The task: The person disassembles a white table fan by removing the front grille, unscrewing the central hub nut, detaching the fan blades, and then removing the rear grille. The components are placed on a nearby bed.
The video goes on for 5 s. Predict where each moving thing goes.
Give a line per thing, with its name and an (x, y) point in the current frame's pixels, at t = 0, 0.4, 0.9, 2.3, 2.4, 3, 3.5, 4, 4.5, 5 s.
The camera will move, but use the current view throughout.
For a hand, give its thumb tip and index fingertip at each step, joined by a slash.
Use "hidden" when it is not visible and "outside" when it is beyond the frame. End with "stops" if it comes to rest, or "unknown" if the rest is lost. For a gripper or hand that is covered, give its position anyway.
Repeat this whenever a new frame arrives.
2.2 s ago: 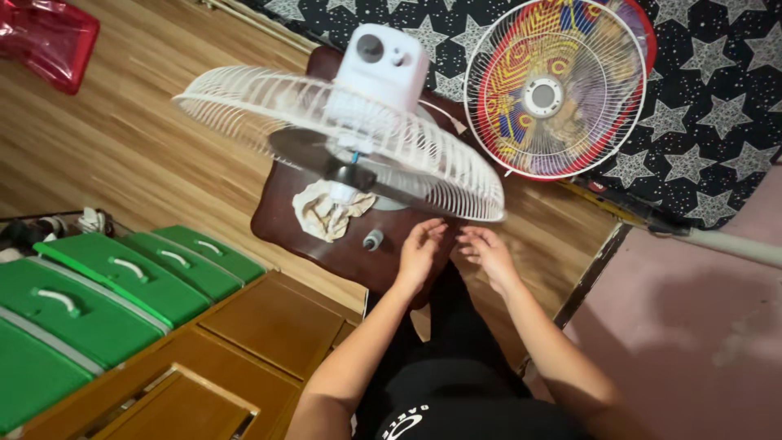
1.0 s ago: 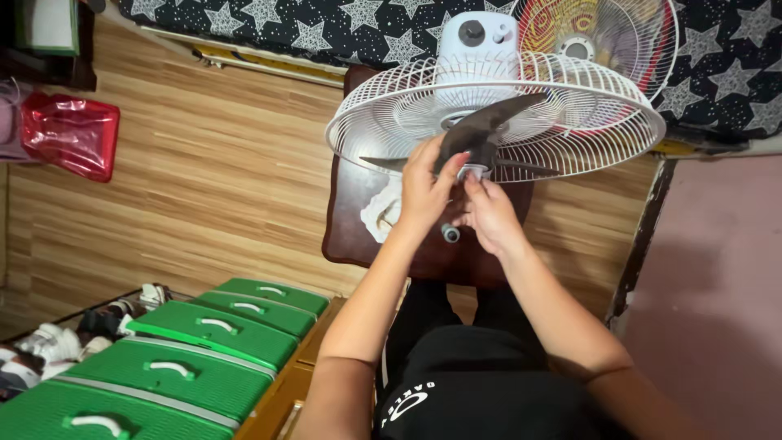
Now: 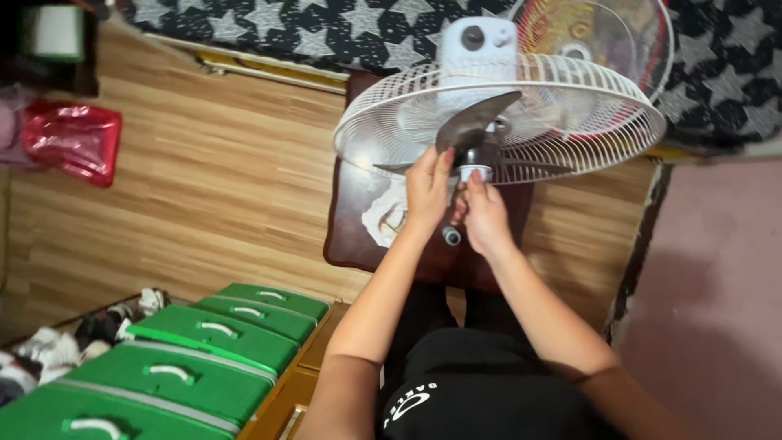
left hand: (451, 151)/(452, 151) (476, 151)/(474, 127) (477, 143)/(478, 137) (480, 146)/(483, 138) (479, 145)/(480, 138) (471, 143)/(479, 133) (472, 143)/(479, 135) (471, 145)/(476, 138) (472, 143)/(480, 129) (469, 141)/(474, 134)
right hand: (476, 173)/(461, 190) (485, 164)/(473, 175) (477, 164)/(468, 177) (477, 174)/(471, 185) (481, 169)/(471, 181) (494, 167)/(470, 156) (492, 168)/(470, 148) (483, 161)/(467, 168) (476, 169)/(468, 177) (485, 167)/(466, 173)

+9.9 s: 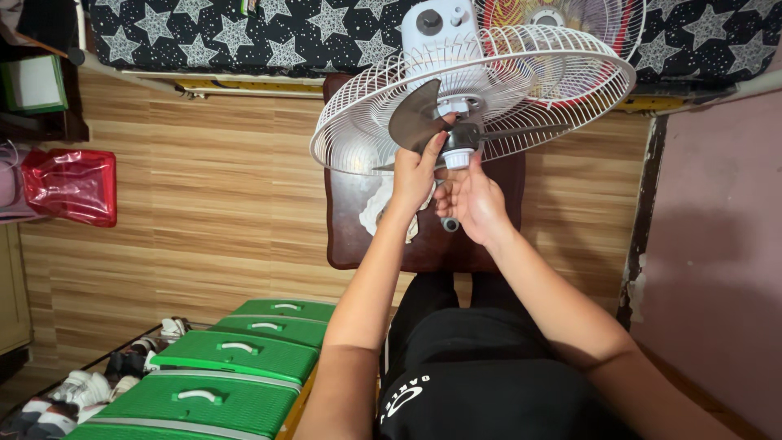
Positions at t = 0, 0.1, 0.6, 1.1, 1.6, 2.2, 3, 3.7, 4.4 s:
right hand: (480, 154)/(442, 175) (480, 158)/(446, 173) (472, 159)/(448, 173) (466, 153)/(450, 164) (480, 159)/(445, 173) (461, 159)/(449, 167) (457, 161)/(458, 165) (477, 163)/(452, 173) (471, 157)/(444, 175)

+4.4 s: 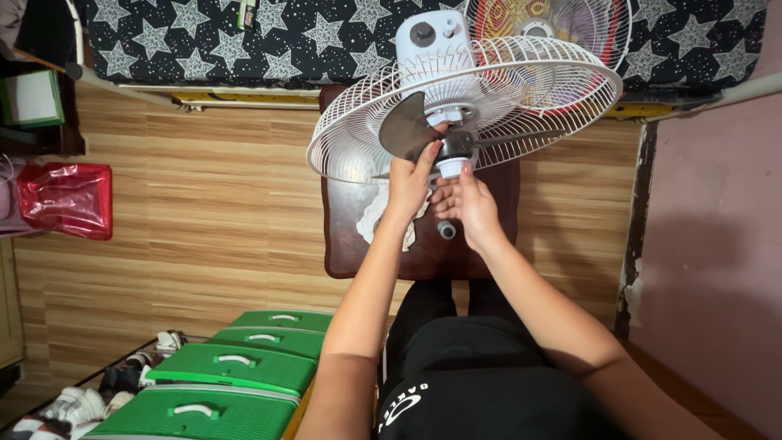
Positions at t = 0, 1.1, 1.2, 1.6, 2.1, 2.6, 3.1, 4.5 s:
right hand: (467, 165)/(440, 182) (469, 164)/(432, 187) (470, 165)/(439, 183) (474, 161)/(452, 165) (463, 155)/(444, 177) (482, 160)/(449, 168) (474, 159)/(442, 183) (470, 164)/(450, 168)

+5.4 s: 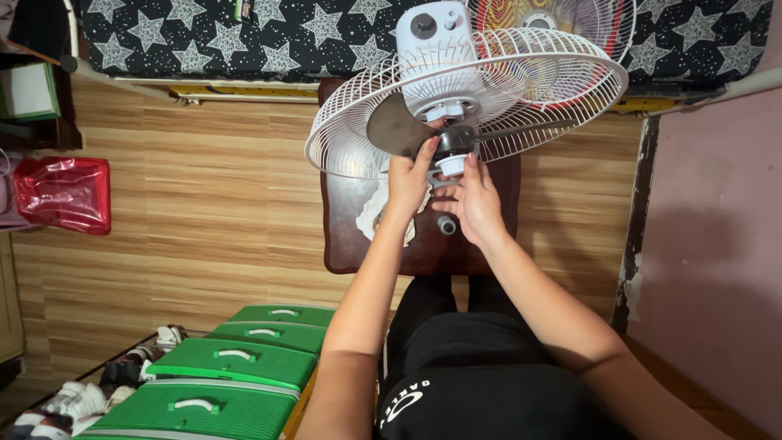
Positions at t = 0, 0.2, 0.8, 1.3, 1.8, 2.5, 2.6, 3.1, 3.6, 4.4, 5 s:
white hub nut: (453, 165) (454, 165) (454, 167) (452, 167) (450, 167) (446, 182) (445, 185) (472, 198) (556, 174) (568, 107) (552, 96)
left hand: (434, 139)/(439, 124) (435, 139)/(438, 123) (435, 138)/(439, 123) (432, 142)/(433, 126) (414, 168)/(398, 157) (427, 175)/(432, 183) (425, 182)/(430, 186) (455, 189)/(457, 194) (525, 189)/(528, 189) (558, 137)/(546, 129) (553, 136)/(539, 126)
right hand: (472, 159)/(457, 161) (477, 161)/(455, 163) (483, 163)/(465, 165) (475, 160)/(467, 161) (470, 157)/(459, 160) (467, 171)/(453, 168) (463, 173)/(451, 170) (490, 190)/(473, 185) (574, 166)/(558, 163) (577, 106)/(575, 98) (551, 104)/(550, 90)

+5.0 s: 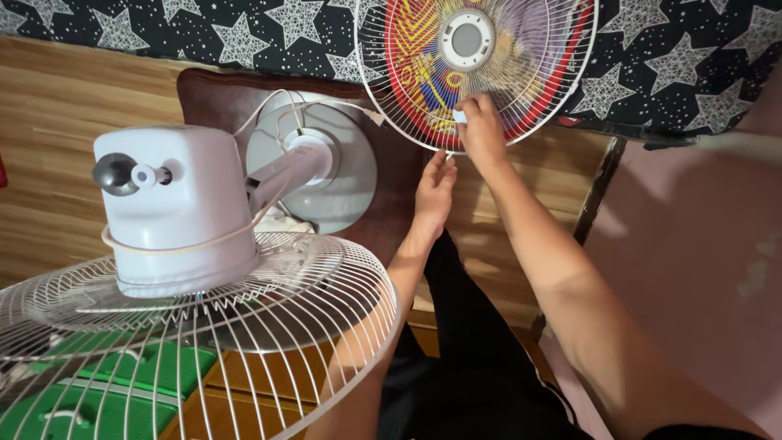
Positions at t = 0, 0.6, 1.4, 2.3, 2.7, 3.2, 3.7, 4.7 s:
white hub nut: (461, 116) (450, 100) stops
dark three-blade fan propeller: (238, 320) (238, 320) (238, 320) (238, 320) (238, 320) (181, 260) (221, 243) (211, 258)
left hand: (453, 171)/(443, 150) (454, 169)/(435, 146) (403, 259)/(394, 229) (241, 302)/(207, 264) (195, 278)/(156, 233) (181, 259)/(183, 227) outside outside
right hand: (461, 125)/(459, 109) (467, 135)/(468, 123) (412, 242)/(408, 230) (278, 268)/(282, 240) (236, 249)/(256, 227) (237, 237)/(277, 199) (243, 230)/(269, 202) (237, 239)/(260, 221)

